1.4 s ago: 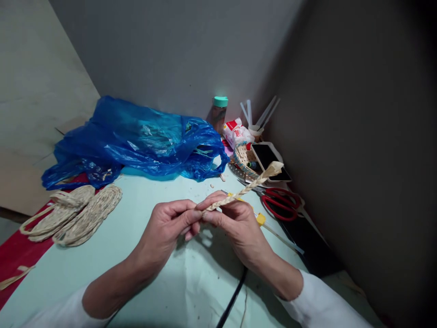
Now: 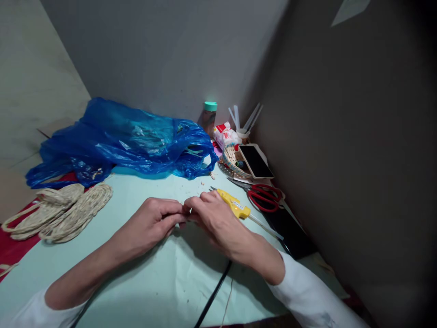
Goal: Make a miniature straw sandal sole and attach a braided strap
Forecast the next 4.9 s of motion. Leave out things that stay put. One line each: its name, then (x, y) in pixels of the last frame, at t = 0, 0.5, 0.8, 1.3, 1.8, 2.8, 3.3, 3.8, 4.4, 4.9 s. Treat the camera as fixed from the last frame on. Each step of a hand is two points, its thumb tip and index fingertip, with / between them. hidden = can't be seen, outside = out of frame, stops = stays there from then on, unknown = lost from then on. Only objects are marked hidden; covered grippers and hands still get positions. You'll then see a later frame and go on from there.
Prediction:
braided straw strip: (186, 217) (172, 184) (165, 180) (153, 180) (154, 183) (150, 232) (148, 213) (41, 197) (57, 197) (144, 215)
red-handled scissors: (255, 193) (246, 187) (248, 189) (260, 192) (202, 230) (196, 241) (198, 261) (182, 206) (187, 204) (239, 184)
left hand: (188, 215)/(187, 230) (168, 186)/(171, 193) (162, 181)/(164, 187) (156, 181)/(157, 188) (156, 182)/(158, 188) (172, 211)/(176, 213) (157, 210)/(156, 216) (27, 151)/(17, 155) (64, 156)/(61, 158) (161, 193)/(163, 202)
right hand: (200, 214)/(189, 216) (259, 195)/(258, 194) (260, 196)/(257, 191) (264, 199)/(266, 193) (176, 249)/(196, 226) (180, 244)/(196, 245) (189, 263)/(201, 275) (183, 213)/(186, 208) (194, 213)/(195, 213) (243, 187)/(240, 182)

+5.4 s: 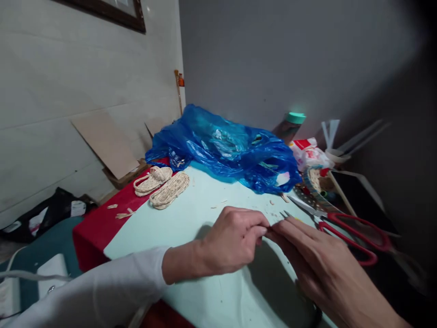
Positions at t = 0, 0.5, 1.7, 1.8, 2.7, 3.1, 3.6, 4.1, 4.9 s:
braided straw strip: (266, 230) hidden (269, 227) (272, 198) (285, 213) (280, 218) (282, 218) (259, 281) (253, 259)
left hand: (264, 230)/(272, 246) (258, 240)/(269, 248) (260, 217)/(276, 221) (262, 218)/(281, 222) (275, 244)/(268, 248) (271, 246)/(264, 245) (274, 242)/(269, 244) (280, 238)/(269, 242) (272, 230)/(273, 239)
right hand: (276, 238)/(276, 251) (272, 249)/(276, 258) (272, 240)/(287, 260) (275, 234)/(284, 254) (275, 234)/(279, 245) (268, 233)/(272, 244) (276, 231)/(276, 240) (281, 275)/(264, 267) (343, 279)/(337, 273)

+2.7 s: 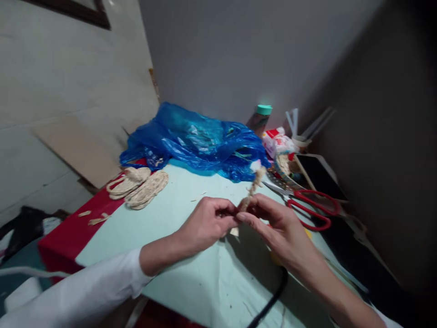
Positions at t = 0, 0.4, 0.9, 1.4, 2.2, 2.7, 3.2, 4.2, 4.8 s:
braided straw strip: (250, 193) (247, 199) (249, 199) (226, 255) (222, 238) (222, 246) (228, 243) (244, 225) (223, 244)
left hand: (244, 222)/(238, 228) (241, 225)/(236, 226) (243, 221)/(240, 224) (245, 215)/(237, 221) (239, 210)/(239, 217) (246, 222)/(244, 235) (251, 225)/(246, 237) (243, 223)/(245, 228) (248, 230)/(247, 229)
right hand: (241, 212)/(246, 222) (237, 214)/(243, 223) (244, 211)/(245, 219) (244, 246)/(233, 243) (299, 241)/(297, 239) (251, 219)/(242, 211) (256, 222)/(255, 228) (254, 225)/(253, 226) (254, 217)/(259, 231)

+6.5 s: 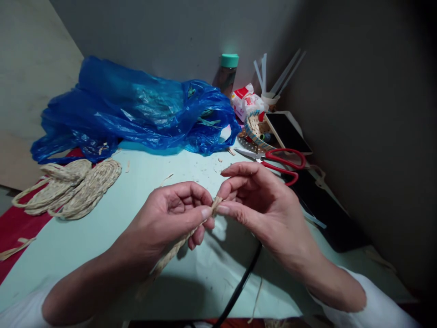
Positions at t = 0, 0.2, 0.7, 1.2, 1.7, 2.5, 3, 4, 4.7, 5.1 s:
braided straw strip: (179, 246) (180, 249) (181, 245) (184, 242) (208, 204) (162, 269) (173, 252) (173, 244) (175, 240) (183, 239)
left hand: (217, 207)/(212, 211) (215, 205)/(211, 208) (215, 205)/(210, 204) (221, 207)/(210, 209) (217, 205)/(206, 203) (213, 211)/(207, 206) (217, 205)/(210, 205) (214, 208)/(199, 191) (212, 206)/(203, 195) (218, 209)/(213, 189)
right hand: (215, 205)/(229, 178) (217, 205)/(227, 182) (215, 203)/(221, 196) (220, 206)/(222, 207) (217, 206)/(215, 207) (219, 231)/(205, 241) (218, 201)/(224, 204) (213, 203)/(212, 208) (222, 214)/(217, 220) (228, 209)/(219, 213)

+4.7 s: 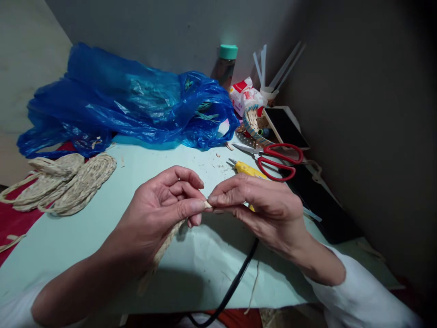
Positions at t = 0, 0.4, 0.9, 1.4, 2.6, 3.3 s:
braided straw strip: (172, 234) (181, 233) (175, 246) (161, 244) (161, 222) (144, 212)
yellow hot glue gun: (254, 177) (254, 177) (254, 177) (254, 177) (254, 177) (258, 187)
left hand: (210, 200)/(200, 189) (216, 202)/(211, 182) (218, 209)/(218, 208) (208, 198)/(205, 210) (192, 181)/(190, 170) (167, 164)/(174, 160)
right hand: (220, 208)/(215, 213) (226, 202)/(217, 207) (224, 205)/(216, 205) (225, 207)/(204, 196) (262, 201)/(274, 209) (263, 199)/(269, 199)

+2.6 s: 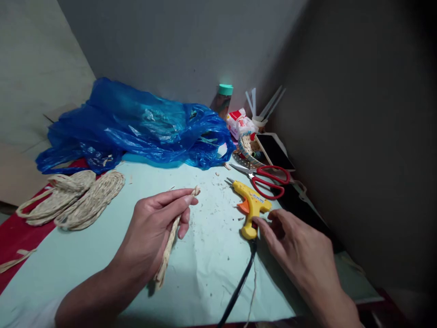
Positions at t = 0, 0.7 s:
braided straw strip: (172, 235) (158, 226)
left hand: (199, 199)/(196, 190) (179, 185)/(184, 181)
right hand: (256, 217)/(268, 224) (257, 216)/(263, 216)

